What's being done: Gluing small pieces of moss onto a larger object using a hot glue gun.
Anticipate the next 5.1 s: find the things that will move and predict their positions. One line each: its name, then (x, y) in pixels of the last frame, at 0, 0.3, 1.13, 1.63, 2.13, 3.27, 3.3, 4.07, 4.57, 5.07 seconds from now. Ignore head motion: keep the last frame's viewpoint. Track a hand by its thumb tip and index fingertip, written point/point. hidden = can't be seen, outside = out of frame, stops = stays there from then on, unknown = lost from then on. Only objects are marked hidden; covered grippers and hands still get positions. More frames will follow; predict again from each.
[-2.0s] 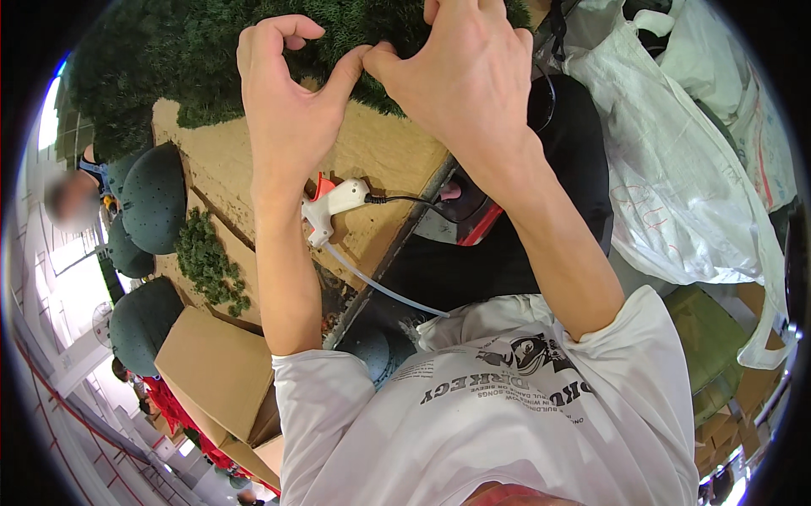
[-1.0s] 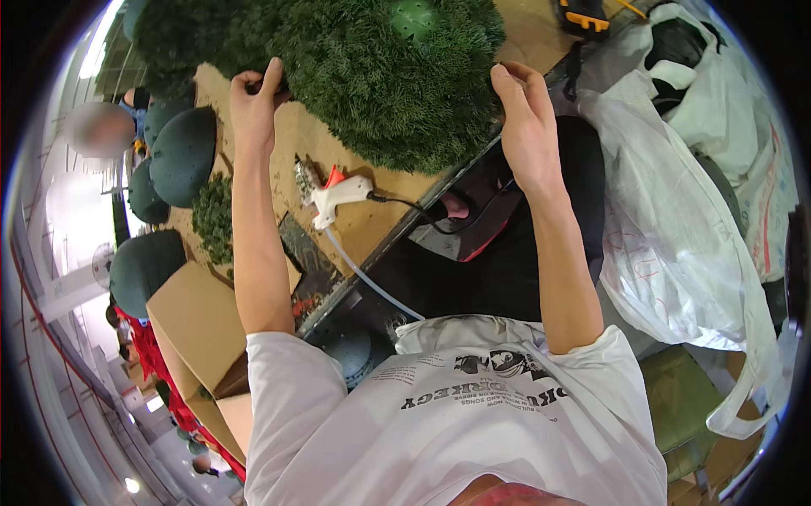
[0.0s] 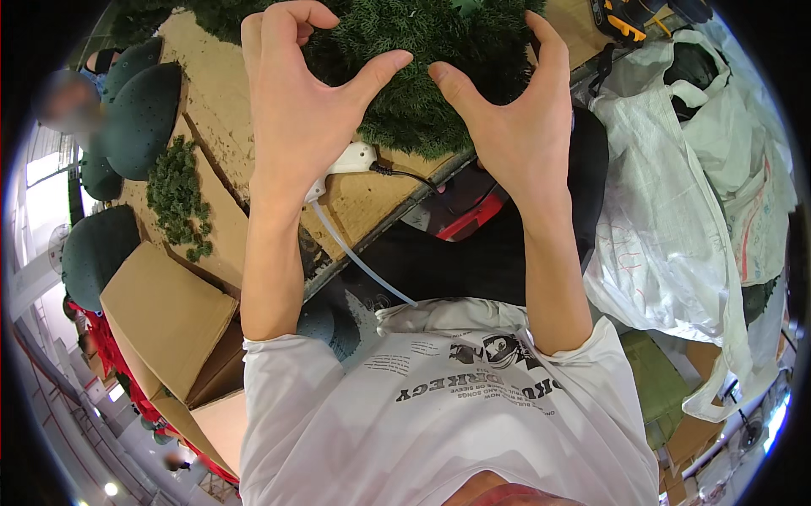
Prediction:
moss-covered dome: (421, 51) (419, 52) (404, 56) (414, 56) (422, 57) (416, 52) (417, 51) (409, 45) stops
left hand: (397, 58)/(328, 22) (398, 60)/(333, 24) outside (386, 26)/outside (389, 64)/(351, 44) (385, 80)/(384, 55) (383, 81)/(391, 57) (362, 110)/(404, 83) outside unknown
right hand: (447, 71)/(537, 17) (436, 66)/(534, 12) (424, 64)/(529, 4) (436, 71)/(531, 6) (427, 70)/(534, 5) (443, 83)/(532, 11) (444, 83)/(532, 13) (422, 83)/(515, 27) (431, 67)/(534, 8) (429, 65)/(533, 4)

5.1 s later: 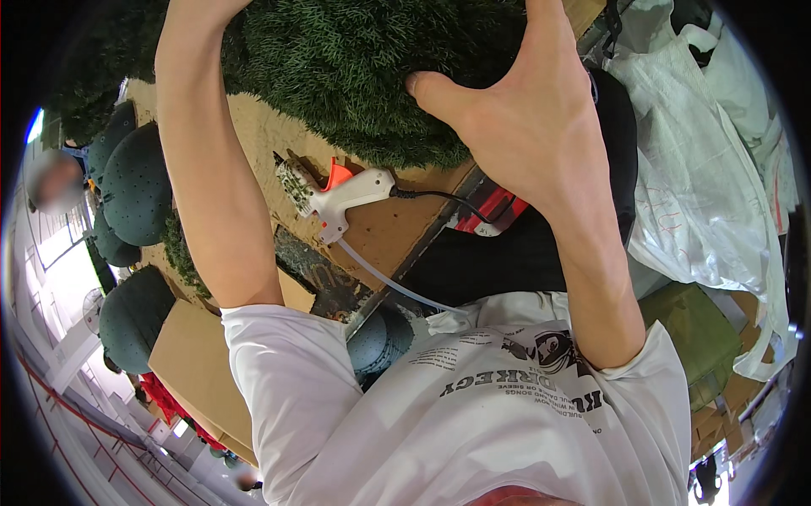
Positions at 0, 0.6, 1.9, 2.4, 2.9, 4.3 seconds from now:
moss-covered dome: (387, 53) (390, 61) (425, 53) (414, 53) (401, 40) (406, 22)
right hand: (425, 74)/outside (436, 74)/outside (454, 70)/(540, 2) (433, 84)/(532, 1) (427, 89)/(524, 1) (414, 2)/outside

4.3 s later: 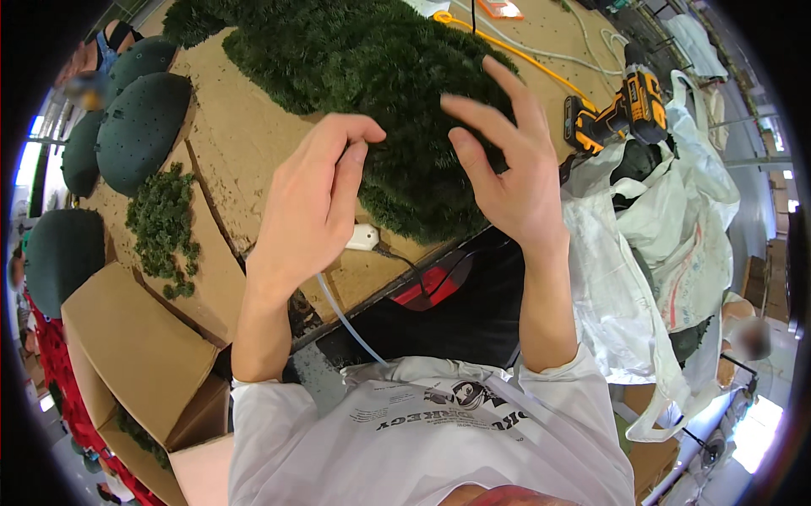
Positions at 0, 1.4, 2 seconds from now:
white hot glue gun: (355, 238) (328, 237) (332, 263)
left hand: (356, 147)/(369, 132) (378, 136)/(439, 105) (372, 134)/(445, 116)
right hand: (467, 138)/(460, 105) (371, 278)/(357, 240) (367, 270)/(360, 246)

